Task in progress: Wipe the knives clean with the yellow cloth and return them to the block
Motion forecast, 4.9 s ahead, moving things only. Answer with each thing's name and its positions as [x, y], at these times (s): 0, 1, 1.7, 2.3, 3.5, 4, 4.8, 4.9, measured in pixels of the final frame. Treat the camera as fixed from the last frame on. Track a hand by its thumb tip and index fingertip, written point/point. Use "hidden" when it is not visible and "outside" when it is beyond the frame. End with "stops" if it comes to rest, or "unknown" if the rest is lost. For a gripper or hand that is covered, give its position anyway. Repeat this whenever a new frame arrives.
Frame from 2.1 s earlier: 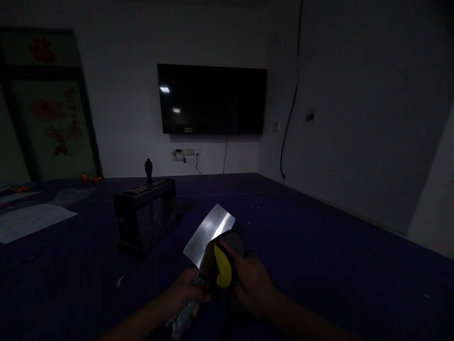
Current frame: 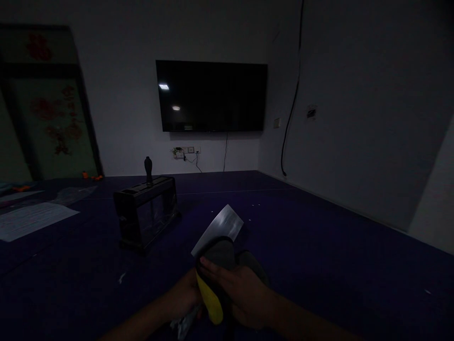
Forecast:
steel cleaver with marbled handle: [209, 241] [217, 239] [201, 247] [235, 230] [202, 246] [209, 263] [203, 248] [204, 248]
yellow and grey cloth: [218, 275] [220, 272] [224, 263] [223, 266] [227, 258] [230, 255] stops
left hand: [216, 298]/[218, 298] [216, 306]/[224, 296] [207, 289]/[207, 289] [217, 313]/[229, 293] [209, 290]/[206, 286] [214, 319]/[222, 312] [207, 294]/[206, 288] [207, 296]/[206, 290]
right hand: [235, 306]/[198, 269] [237, 303]/[201, 267] [236, 287]/[211, 253] [232, 284]/[205, 257] [240, 277]/[217, 244] [242, 275]/[218, 241] [243, 271]/[224, 242] [243, 271]/[224, 240]

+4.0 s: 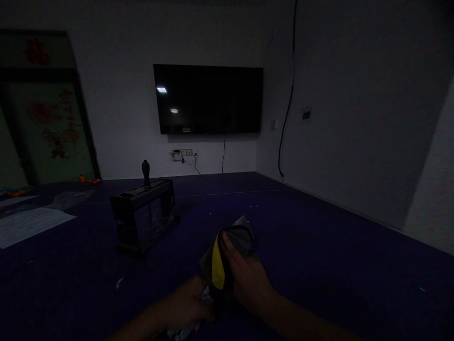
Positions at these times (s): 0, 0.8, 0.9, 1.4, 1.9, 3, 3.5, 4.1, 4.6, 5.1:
steel cleaver with marbled handle: [207, 265] [201, 250] [203, 250] [211, 265] [206, 255] [213, 264] [211, 263] [205, 253] [211, 259] [214, 267]
yellow and grey cloth: [228, 257] [229, 255] [229, 256] [234, 250] [232, 249] [238, 245] [238, 244] [237, 246] [242, 241] [246, 241]
left hand: [212, 322]/[220, 314] [205, 296]/[204, 290] [206, 299]/[205, 292] [209, 322]/[210, 312] [207, 307]/[206, 297] [210, 321]/[209, 312] [209, 322]/[208, 309] [207, 301]/[204, 294] [208, 318]/[208, 304] [206, 323]/[212, 310]
right hand: [240, 277]/[216, 243] [241, 273]/[222, 244] [242, 273]/[222, 242] [244, 269]/[225, 237] [244, 268]/[225, 234] [248, 265]/[234, 228] [248, 264]/[236, 225] [246, 261]/[236, 225] [250, 256]/[244, 220] [253, 256]/[249, 220]

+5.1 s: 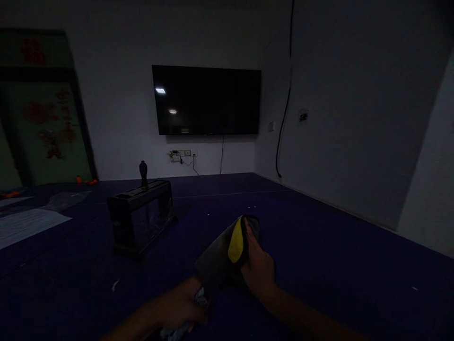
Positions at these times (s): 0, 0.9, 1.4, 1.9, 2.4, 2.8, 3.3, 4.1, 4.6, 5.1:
steel cleaver with marbled handle: [211, 268] [199, 251] [200, 244] [197, 243] [193, 244] [198, 245] [197, 246] [196, 247] [199, 248] [201, 249]
yellow and grey cloth: [243, 242] [235, 250] [236, 250] [239, 246] [222, 267] [226, 262] [220, 267] [217, 270] [222, 264] [224, 255]
left hand: [203, 324]/[209, 311] [202, 292]/[201, 292] [201, 265]/[196, 266] [200, 263]/[190, 263] [200, 265]/[190, 279] [202, 268]/[195, 275] [202, 268]/[193, 276] [199, 272]/[195, 278] [200, 277]/[194, 280] [200, 280]/[193, 281]
right hand: [250, 257]/[246, 221] [245, 261]/[230, 233] [246, 262]/[228, 235] [244, 254]/[235, 231] [232, 284]/[208, 261] [233, 276]/[215, 250] [234, 289]/[205, 260] [234, 296]/[202, 268] [235, 284]/[207, 256] [239, 273]/[212, 242]

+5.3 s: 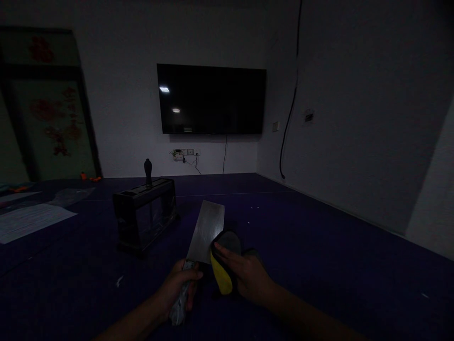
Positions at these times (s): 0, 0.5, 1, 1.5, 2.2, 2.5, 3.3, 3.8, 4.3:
steel cleaver with marbled handle: [202, 246] [202, 245] [207, 249] [210, 251] [205, 248] [210, 253] [208, 250] [214, 255] [214, 256]
yellow and grey cloth: [226, 260] [225, 265] [233, 252] [238, 244] [232, 251] [237, 245] [234, 248] [243, 241] [242, 241]
left hand: [201, 273]/[197, 275] [200, 272]/[195, 273] [204, 282]/[198, 279] [204, 286]/[198, 281] [202, 281]/[197, 280] [204, 290]/[198, 284] [203, 284]/[198, 279] [203, 293]/[198, 285] [205, 295]/[199, 286]
right hand: [240, 280]/[211, 255] [236, 283]/[209, 262] [246, 270]/[220, 241] [250, 260]/[233, 224] [246, 268]/[222, 235] [249, 261]/[231, 228] [247, 265]/[228, 230] [250, 255]/[243, 220] [250, 256]/[243, 220]

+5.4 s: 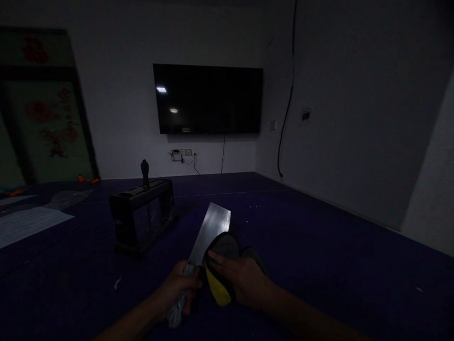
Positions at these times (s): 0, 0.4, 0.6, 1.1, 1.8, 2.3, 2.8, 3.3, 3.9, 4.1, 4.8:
steel cleaver with marbled handle: [203, 246] [203, 247] [202, 246] [202, 247] [206, 250] [202, 245] [207, 250] [211, 255] [207, 253] [210, 256] [215, 262]
yellow and grey cloth: [223, 268] [224, 263] [221, 270] [221, 267] [227, 257] [222, 265] [228, 255] [232, 249] [229, 254] [234, 248] [241, 242]
left hand: [202, 283]/[196, 280] [202, 285]/[197, 280] [202, 285]/[197, 280] [201, 286]/[197, 281] [203, 286]/[198, 280] [198, 279]/[194, 276] [202, 287]/[198, 281] [203, 294]/[198, 286] [203, 291]/[198, 283] [202, 294]/[199, 284] [202, 303]/[201, 290]
right hand: [233, 287]/[206, 264] [236, 283]/[208, 258] [235, 292]/[204, 268] [233, 287]/[205, 265] [239, 277]/[211, 249] [234, 285]/[205, 261] [242, 274]/[214, 247] [243, 267]/[220, 238] [239, 271]/[214, 242] [244, 264]/[225, 230] [247, 250]/[238, 221]

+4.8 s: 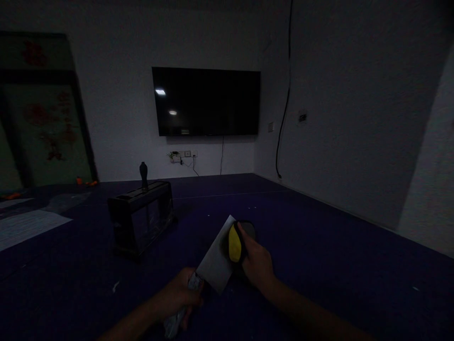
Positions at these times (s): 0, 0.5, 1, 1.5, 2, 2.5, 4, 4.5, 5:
steel cleaver with marbled handle: [214, 264] [212, 263] [214, 265] [211, 263] [211, 260] [211, 242] [219, 238] [220, 238] [210, 238]
yellow and grey cloth: [240, 243] [233, 252] [239, 244] [231, 253] [234, 249] [222, 270] [218, 277] stops
left hand: [200, 306]/[200, 292] [201, 304]/[201, 290] [200, 308]/[200, 295] [201, 305]/[200, 292] [202, 301]/[199, 291] [204, 300]/[206, 289] [207, 296]/[207, 280] [207, 296]/[209, 281] [203, 289]/[204, 285]
right hand: [246, 252]/[237, 223] [241, 267]/[221, 240] [243, 251]/[238, 221] [241, 270]/[223, 233] [245, 266]/[228, 229] [234, 293]/[206, 265] [231, 299]/[199, 271] stops

